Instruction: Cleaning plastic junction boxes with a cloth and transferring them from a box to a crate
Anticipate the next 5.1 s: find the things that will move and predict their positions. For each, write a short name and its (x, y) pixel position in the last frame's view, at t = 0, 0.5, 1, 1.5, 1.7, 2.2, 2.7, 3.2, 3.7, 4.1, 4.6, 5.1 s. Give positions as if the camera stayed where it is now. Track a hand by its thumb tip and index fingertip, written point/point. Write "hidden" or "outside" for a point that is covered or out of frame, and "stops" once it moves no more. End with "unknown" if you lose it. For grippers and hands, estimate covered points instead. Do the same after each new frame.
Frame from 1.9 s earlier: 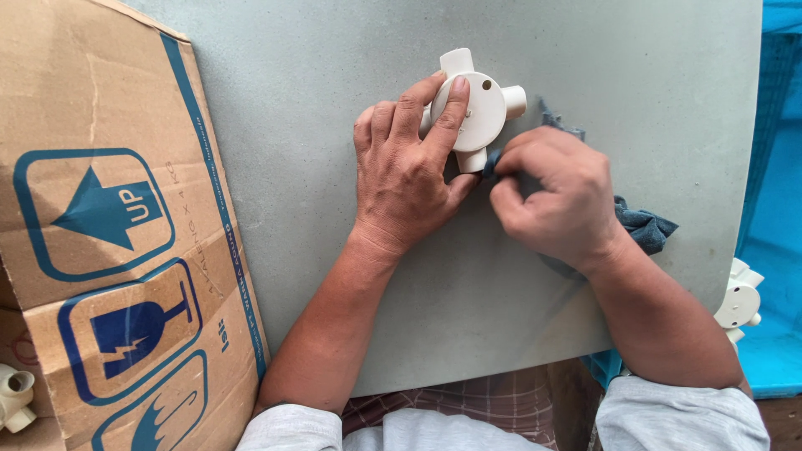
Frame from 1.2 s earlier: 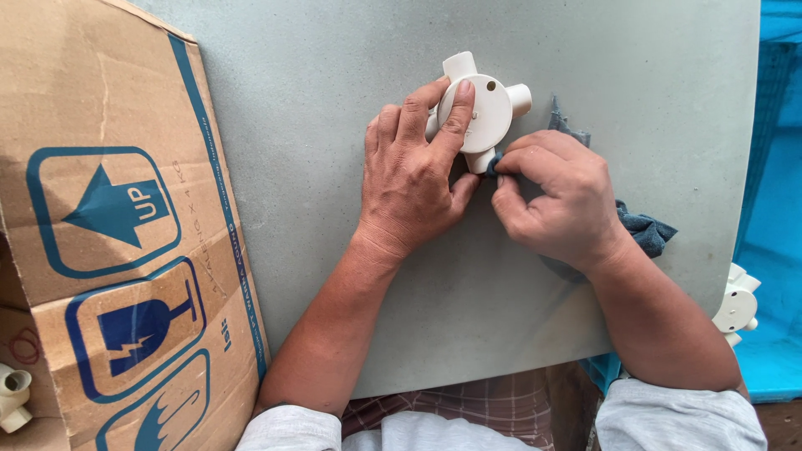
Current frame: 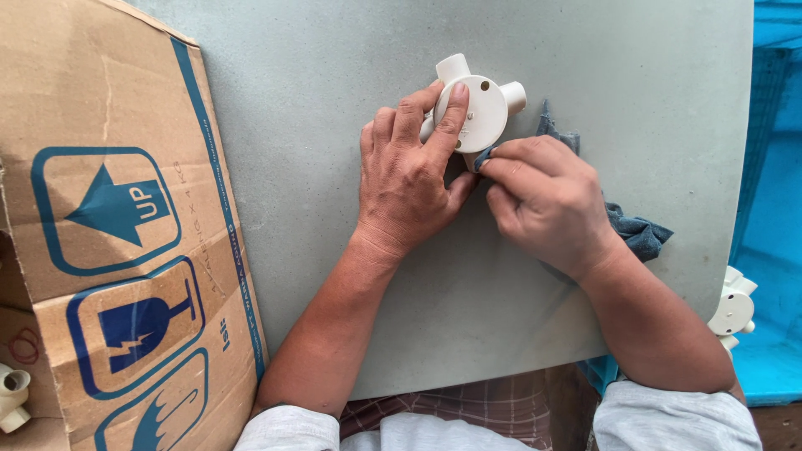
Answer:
white four-way junction box: (472, 114) (472, 114) (469, 117) (466, 118) (458, 128) (462, 132) (462, 130) (472, 117) (471, 118) (475, 119) (480, 122) (478, 150)
dark blue cloth: (586, 208) (586, 208) (590, 209) (582, 208) (584, 209) (581, 212) (572, 229) (585, 208) (584, 215) (587, 206) (582, 215) (596, 193)
left hand: (467, 170)/(462, 88) (471, 169)/(457, 91) (467, 163)/(477, 105) (464, 174)/(471, 100) (480, 172)/(459, 119) (466, 158)/(461, 121) (463, 167)/(462, 116) (458, 166)/(469, 100) (465, 173)/(468, 101) (441, 167)/(468, 107) (465, 180)/(472, 106) (471, 143)/(468, 125)
right hand: (494, 170)/(481, 168) (507, 165)/(490, 159) (485, 181)/(479, 177) (482, 160)/(485, 164) (494, 159)/(496, 161) (498, 160)/(499, 166) (533, 160)/(530, 164) (484, 165)/(483, 166) (513, 192)/(506, 195) (457, 204)/(445, 183) (509, 194)/(498, 212) (494, 178)/(489, 141)

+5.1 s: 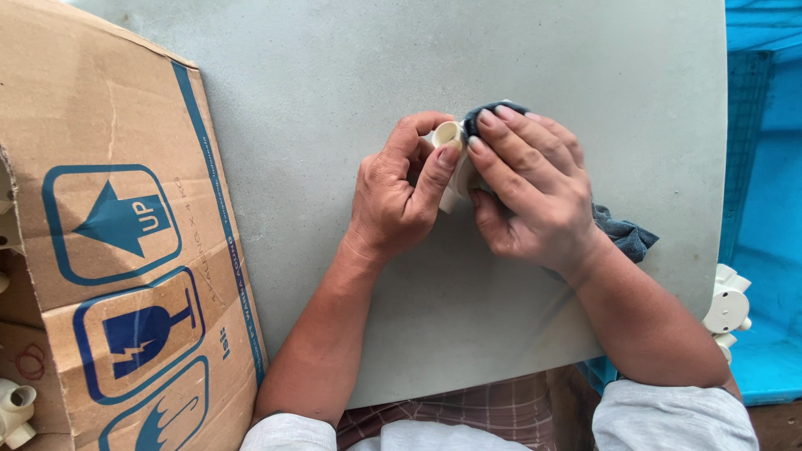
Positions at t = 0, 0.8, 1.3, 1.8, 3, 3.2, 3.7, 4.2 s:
dark blue cloth: (574, 194) (572, 196) (577, 203) (572, 203) (560, 183) (561, 183) (560, 189) (557, 198)
left hand: (453, 150)/(451, 134) (447, 187)/(451, 114) (460, 184)/(446, 106) (459, 180)/(448, 132) (460, 172)/(459, 110) (478, 187)/(458, 114) (471, 204)/(444, 109) (463, 192)/(446, 109)
right hand: (478, 183)/(471, 148) (443, 203)/(448, 138) (442, 207)/(472, 143) (450, 217)/(457, 163) (447, 240)/(466, 183) (456, 213)/(477, 150) (516, 173)/(503, 162) (466, 177)/(466, 169)

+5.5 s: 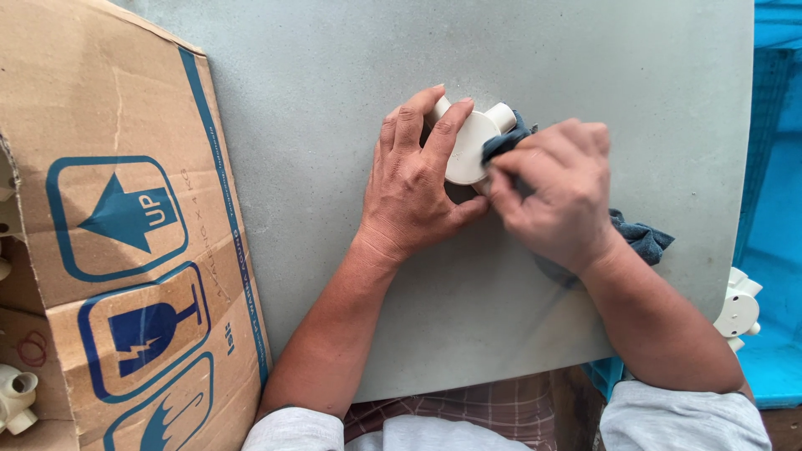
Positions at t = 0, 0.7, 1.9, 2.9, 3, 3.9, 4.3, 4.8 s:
white four-way junction box: (469, 147) (472, 143) (481, 141) (483, 141) (483, 142) (503, 133) (509, 123) (527, 128)
dark blue cloth: (576, 207) (577, 211) (583, 217) (583, 237) stops
left hand: (488, 191)/(467, 104) (498, 187)/(462, 100) (499, 181)/(475, 104) (488, 201)/(465, 95) (491, 199)/(468, 95) (505, 193)/(474, 94) (505, 209)/(442, 78) (513, 218)/(443, 74)
right hand: (490, 162)/(496, 169) (506, 156)/(514, 159) (491, 171)/(495, 170) (520, 165)/(522, 116) (519, 164)/(523, 117) (535, 150)/(535, 100) (506, 187)/(518, 131) (514, 218)/(536, 137)

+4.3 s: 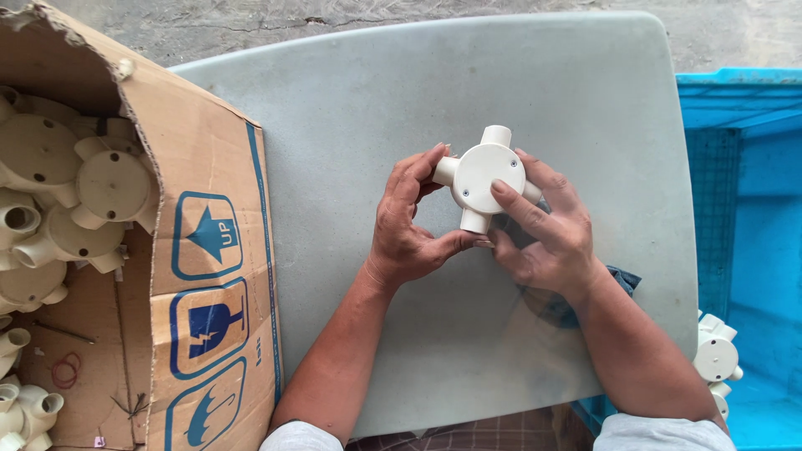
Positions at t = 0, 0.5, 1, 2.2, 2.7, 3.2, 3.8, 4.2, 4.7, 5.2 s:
white four-way junction box: (489, 179) (501, 182) (656, 386) outside outside outside (712, 376) (680, 368) (670, 362) (665, 364)
left hand: (489, 243)/(439, 147) (496, 250)/(439, 145) (602, 437)/(599, 316) outside outside (790, 424)/outside (693, 370)/(713, 344) (675, 362)/(677, 346) (689, 344)/(685, 340) (691, 335)/(676, 336)
right hand: (490, 228)/(495, 185) (496, 250)/(507, 188) (661, 414)/(676, 396) outside outside outside (745, 401)/(733, 380) (706, 389)/(693, 374) (694, 393)/(674, 359) (720, 396)/(683, 365)

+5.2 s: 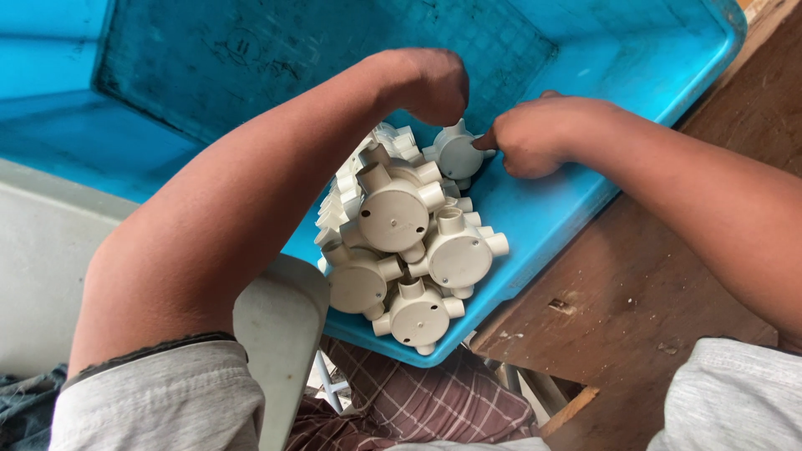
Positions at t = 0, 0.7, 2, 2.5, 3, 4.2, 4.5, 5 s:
left hand: (444, 105)/(438, 122) (438, 368)/(436, 336) outside outside outside outside outside outside
right hand: (511, 155)/(471, 144) (538, 381)/(523, 346) outside outside outside outside outside outside

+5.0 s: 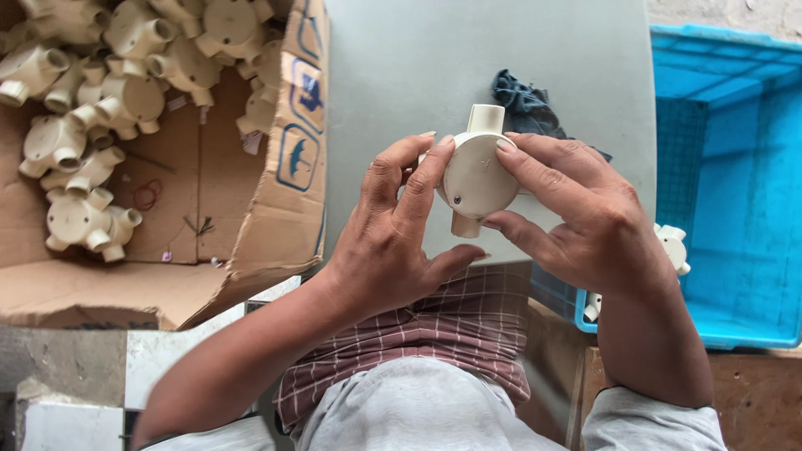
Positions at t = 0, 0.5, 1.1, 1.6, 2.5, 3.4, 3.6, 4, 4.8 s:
dark blue cloth: (539, 116) (539, 116) (539, 116) (539, 133) (534, 146) (532, 137) (532, 133) (534, 125) (538, 140)
white four-way junction box: (479, 173) (487, 156) (470, 131) (481, 117) (479, 113) stops
left hand: (488, 253)/(447, 147) (490, 200)/(474, 125) (472, 168)/(458, 102) (470, 152)/(478, 82) (471, 145)/(478, 80) stops
right hand: (487, 219)/(505, 148) (499, 171)/(506, 131) (484, 142)/(484, 112) (519, 98)/(511, 83) (493, 127)/(500, 117) (503, 111)/(505, 103) (507, 103)/(511, 94) (515, 90)/(521, 62) (495, 117)/(497, 105)

